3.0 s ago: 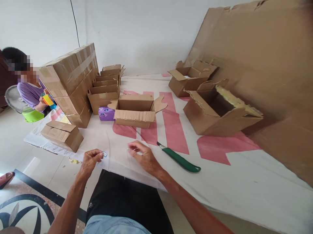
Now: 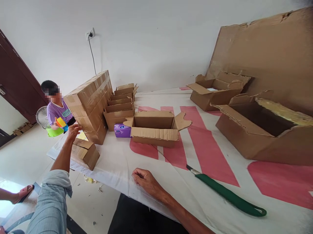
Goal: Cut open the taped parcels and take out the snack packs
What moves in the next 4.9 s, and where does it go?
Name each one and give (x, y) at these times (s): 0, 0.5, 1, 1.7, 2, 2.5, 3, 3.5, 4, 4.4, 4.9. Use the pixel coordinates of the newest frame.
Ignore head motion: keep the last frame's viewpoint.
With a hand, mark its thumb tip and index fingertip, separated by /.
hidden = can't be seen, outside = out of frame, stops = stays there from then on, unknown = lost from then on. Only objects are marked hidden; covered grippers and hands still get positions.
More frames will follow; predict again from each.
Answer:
small taped cardboard parcel: (85, 153) (85, 153) (89, 157) (93, 163) (118, 171) (132, 175) (130, 174) (129, 171) (130, 171) (130, 171) (132, 173)
green utility knife: (226, 193) (226, 193) (226, 193) (220, 190) (216, 185) (195, 178) (151, 156) (136, 152) (133, 152) (130, 149) (170, 136)
right hand: (132, 176)/(136, 181) (132, 176)/(135, 180) (138, 179)/(139, 184) (222, 197)/(215, 187) (223, 194)/(219, 188) (205, 183)/(200, 184) (156, 156)/(154, 156) (141, 152)/(141, 154) (138, 150)/(139, 154) (135, 147)/(139, 151) (178, 140)/(173, 141)

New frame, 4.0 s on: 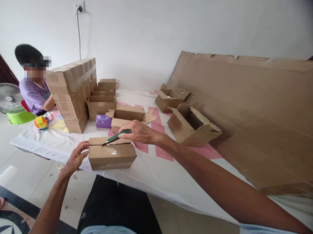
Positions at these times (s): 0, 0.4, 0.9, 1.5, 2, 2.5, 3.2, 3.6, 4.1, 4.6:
green utility knife: (117, 136) (115, 134) (146, 124) (158, 155) (166, 164) stops
left hand: (90, 152)/(93, 147) (90, 148)/(91, 147) (92, 149)/(91, 147) (94, 155)/(95, 140) (91, 158)/(95, 140) (91, 166)/(95, 138) (98, 166)/(97, 140) (102, 156)/(99, 140) (91, 149)/(95, 140) (102, 161)/(98, 141)
right hand: (120, 136)/(119, 140) (117, 133)/(120, 137) (150, 127)/(146, 129) (152, 156)/(150, 150) (131, 157)/(127, 144) (132, 159)/(127, 155) (125, 150)/(125, 143) (130, 148)/(128, 144) (138, 142)/(131, 145) (130, 148)/(132, 154)

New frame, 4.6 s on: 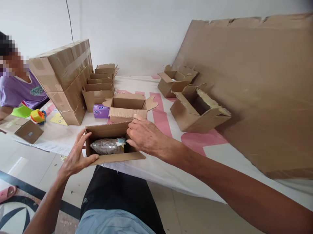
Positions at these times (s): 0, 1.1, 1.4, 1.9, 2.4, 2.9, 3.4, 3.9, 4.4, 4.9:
small taped cardboard parcel: (113, 143) (112, 143) (111, 142) (115, 146) (113, 144) (113, 146) (109, 152) stops
green and clear snack pack: (108, 146) (108, 146) (108, 146) (107, 147) (105, 146) (114, 146) (111, 128) (95, 112) stops
left hand: (98, 154)/(94, 133) (81, 158)/(84, 156) (96, 144)/(94, 136) (92, 154)/(94, 137) (87, 152)/(91, 137) (90, 151)/(94, 146) (100, 142)/(94, 116) (99, 124)/(94, 113) (95, 123)/(92, 109) (95, 128)/(92, 114)
right hand: (126, 139)/(129, 144) (126, 144)/(127, 141) (120, 147)/(121, 142) (122, 143)/(122, 143) (117, 137)/(119, 140) (107, 133)/(115, 133) (92, 104)/(105, 102) (100, 79)/(107, 62) (98, 119)/(96, 113) (98, 122)/(96, 116)

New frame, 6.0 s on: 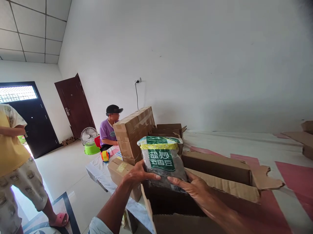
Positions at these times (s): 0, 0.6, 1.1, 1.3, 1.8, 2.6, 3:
green and clear snack pack: (163, 161) (164, 161) (167, 163) (168, 163) (169, 162) (167, 151) (167, 147)
left hand: (163, 181)/(161, 164) (167, 186)/(160, 165) (169, 187)/(163, 166) (169, 188)/(164, 167) (169, 186)/(166, 167) (168, 169)/(168, 159) (167, 160)/(167, 154)
right hand: (167, 175)/(164, 169) (168, 174)/(165, 169) (170, 176)/(168, 171) (172, 177)/(170, 173) (172, 176)/(170, 171) (181, 161)/(173, 157) (176, 155)/(173, 153)

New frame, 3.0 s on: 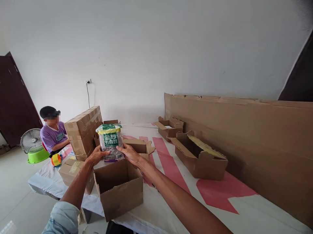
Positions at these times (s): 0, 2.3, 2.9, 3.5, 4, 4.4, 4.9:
green and clear snack pack: (111, 142) (91, 127) (91, 134) (100, 148) (97, 142) (91, 140) (89, 140)
open cardboard box with spread flaps: (135, 149) (135, 149) (135, 149) (135, 149) (135, 149) (136, 139) (136, 136)
left hand: (111, 152)/(111, 147) (97, 140)/(93, 134) (96, 145)/(92, 140) (98, 155)/(97, 152) (98, 149)/(94, 147) (94, 148)/(90, 145) (94, 149)/(89, 146)
right hand: (116, 147)/(114, 146) (135, 174)/(123, 167) (129, 178)/(132, 185) (131, 173)/(131, 177) (151, 156)/(155, 149) (146, 164)/(144, 153) (143, 158)/(140, 151)

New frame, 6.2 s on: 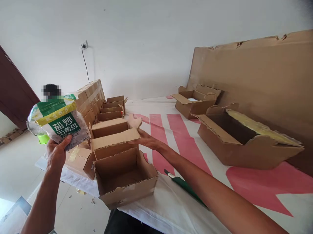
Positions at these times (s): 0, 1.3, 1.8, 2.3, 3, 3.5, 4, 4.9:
small taped cardboard parcel: (126, 179) (126, 179) (126, 179) (126, 179) (122, 185) (168, 142) (164, 138) (163, 138)
green and clear snack pack: (60, 124) hidden (111, 149) (107, 152) (113, 154) (115, 155) (115, 155) (114, 148)
open cardboard box with spread flaps: (114, 136) hidden hidden (108, 135) stops

